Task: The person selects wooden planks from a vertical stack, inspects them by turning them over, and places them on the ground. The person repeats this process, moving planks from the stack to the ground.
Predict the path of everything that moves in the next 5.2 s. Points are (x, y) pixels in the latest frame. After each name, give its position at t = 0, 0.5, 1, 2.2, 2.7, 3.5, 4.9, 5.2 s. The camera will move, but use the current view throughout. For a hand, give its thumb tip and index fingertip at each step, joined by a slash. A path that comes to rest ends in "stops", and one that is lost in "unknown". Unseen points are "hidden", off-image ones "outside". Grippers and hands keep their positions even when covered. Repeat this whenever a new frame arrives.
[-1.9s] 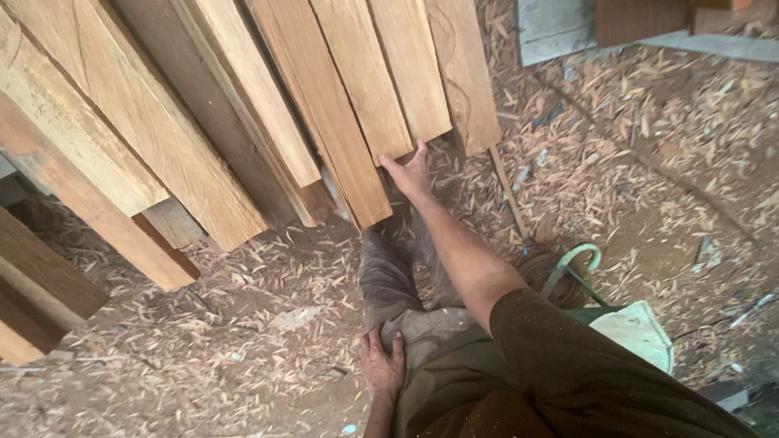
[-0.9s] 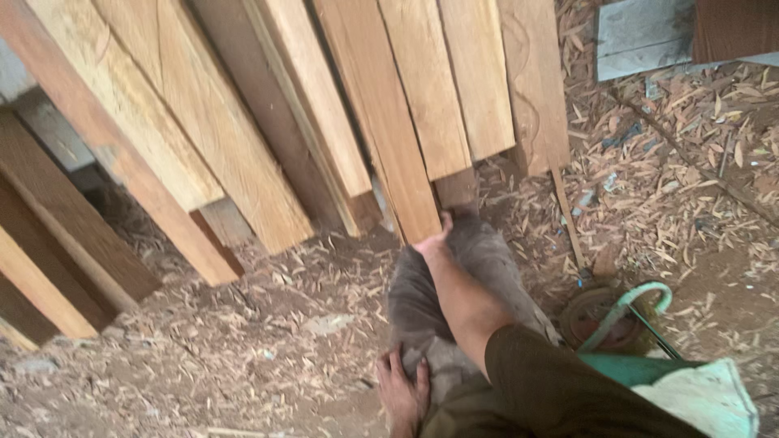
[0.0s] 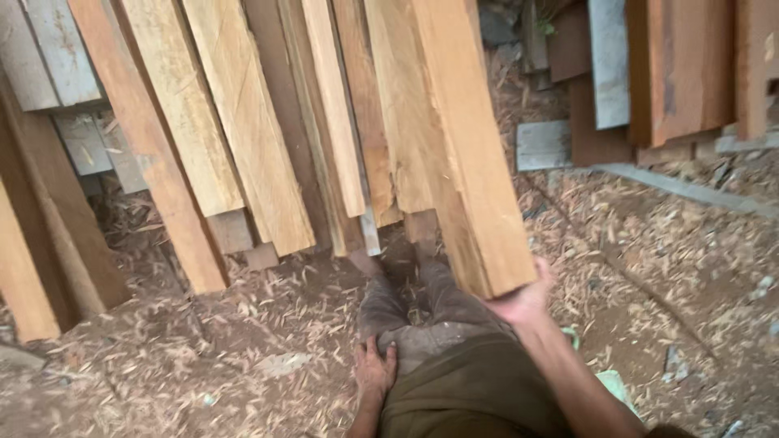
tan plank with cracked edge: (469, 152) (488, 109) (459, 98) (455, 38) stops
left hand: (393, 345)/(372, 333) (462, 265)/(444, 247) (445, 268)/(427, 254) (419, 304)/(405, 302) (419, 317)/(409, 318) (420, 332)/(411, 333) outside outside
right hand: (529, 255)/(492, 238) (580, 236)/(544, 221) (500, 207)/(515, 209) (453, 271)/(454, 266) (490, 236)/(488, 236) (477, 223)/(476, 221) (341, 306)/(346, 297) (269, 328)/(273, 321)

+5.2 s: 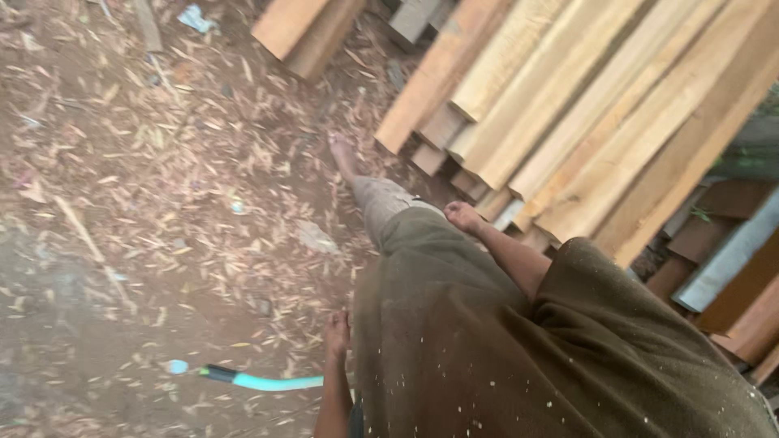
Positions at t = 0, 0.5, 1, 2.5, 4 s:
left hand: (345, 304)/(348, 307) (184, 193)/(191, 194) (50, 155)/(65, 176) outside outside
right hand: (440, 209)/(439, 208) (341, 83)/(341, 81) (257, 81)/(271, 85) outside outside

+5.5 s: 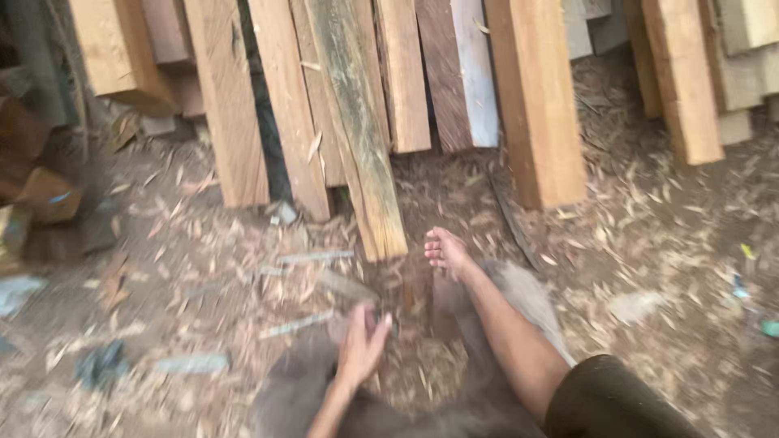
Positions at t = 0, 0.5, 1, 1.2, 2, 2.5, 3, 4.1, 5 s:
green-stained wooden beam: (353, 128) (360, 142) (365, 149) (357, 152) (313, 160) (314, 166) (315, 172) (323, 205) (321, 212)
left hand: (387, 321)/(372, 308) (407, 230)/(372, 189) (399, 232)/(367, 194) (377, 225)/(352, 191) (338, 200)/(290, 171) (313, 189)/(293, 184) (310, 197)/(303, 190) (308, 200)/(307, 195) (309, 228)/(303, 213)
right hand: (434, 227)/(426, 233) (400, 190)/(378, 188) (390, 190)/(369, 188) (384, 187)/(360, 192) (342, 213)/(335, 217) (340, 214)/(336, 216) (339, 216)/(331, 222) (335, 227)/(326, 220) (334, 226)/(329, 213)

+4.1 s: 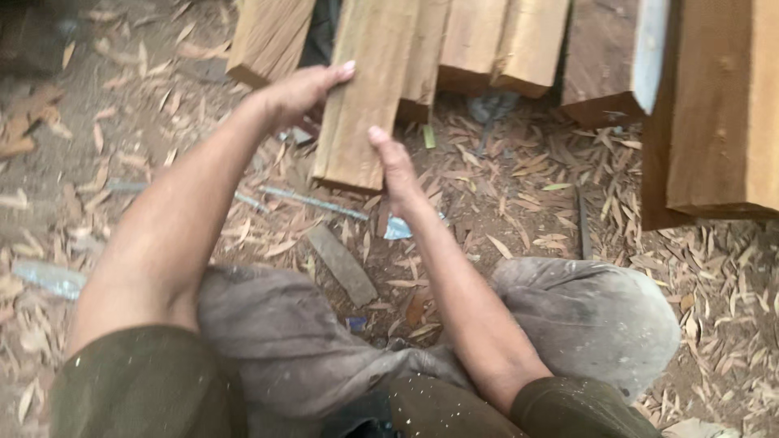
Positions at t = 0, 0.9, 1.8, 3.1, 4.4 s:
green-stained wooden beam: (371, 91) (367, 96) (376, 57) (377, 39) (365, 43)
left hand: (352, 68)/(348, 85) (336, 112)/(331, 105) (334, 109)/(332, 119) (332, 109)/(327, 115) (318, 107)/(324, 114)
right hand: (374, 132)/(357, 134) (376, 128)/(367, 128) (378, 129)/(357, 130) (374, 129)/(361, 140) (352, 128)/(381, 141)

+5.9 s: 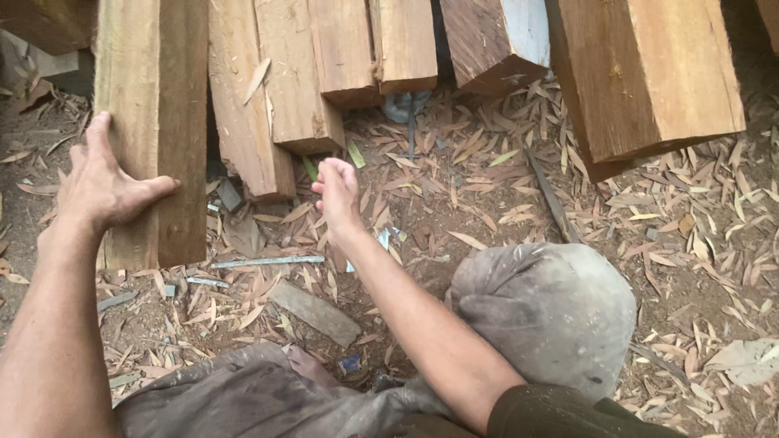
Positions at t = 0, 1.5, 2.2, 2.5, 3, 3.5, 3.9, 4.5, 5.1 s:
green-stained wooden beam: (151, 128) (162, 83) (156, 75) (138, 4) outside stops
dark beam with white face: (495, 43) outside outside outside stops
orange wooden beam: (648, 75) (648, 75) (648, 75) (648, 75) (648, 75) (648, 75) outside outside outside
left hand: (176, 193)/(99, 113) (182, 191)/(108, 107) (186, 190)/(106, 112) (222, 260)/(145, 212) outside/(242, 389) (557, 314)/(468, 230) (573, 252)/(491, 205) (625, 260)/(528, 226) (662, 241)/(560, 214)
right hand: (325, 167)/(326, 164) (373, 53)/(434, 44) (410, 51)/(445, 41) (453, 99)/(448, 106) (725, 263)/(631, 272) (714, 193)/(621, 206) (643, 181)/(591, 170) (695, 176)/(634, 163) outside/(772, 122)

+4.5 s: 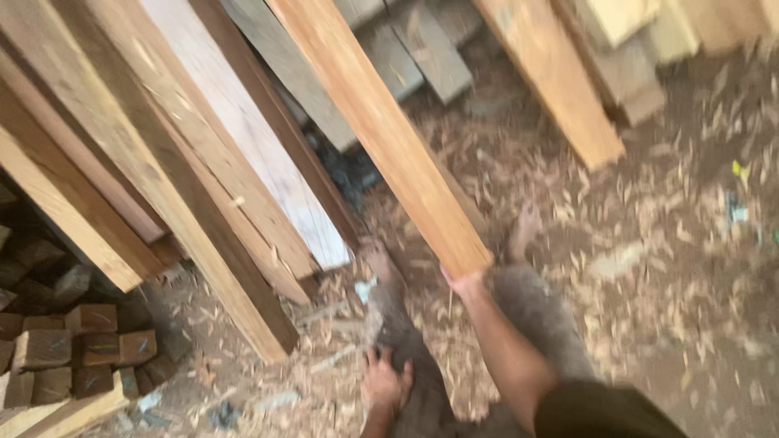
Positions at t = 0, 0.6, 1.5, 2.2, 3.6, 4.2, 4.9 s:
orange wooden beam: (380, 134) (466, 106) (463, 107) (456, 61) (496, 132) (484, 118) (456, 100)
left hand: (411, 365)/(393, 350) (418, 358)/(399, 346) (429, 348)/(408, 337) (430, 351)/(406, 335) (438, 349)/(418, 338) (441, 352)/(420, 341) (490, 345)/(466, 335)
right hand: (490, 250)/(467, 243) (568, 196)/(536, 193) (568, 190)/(542, 189) (582, 186)/(550, 184) (568, 188)/(545, 184) (562, 188)/(543, 187) (551, 185)/(550, 181)

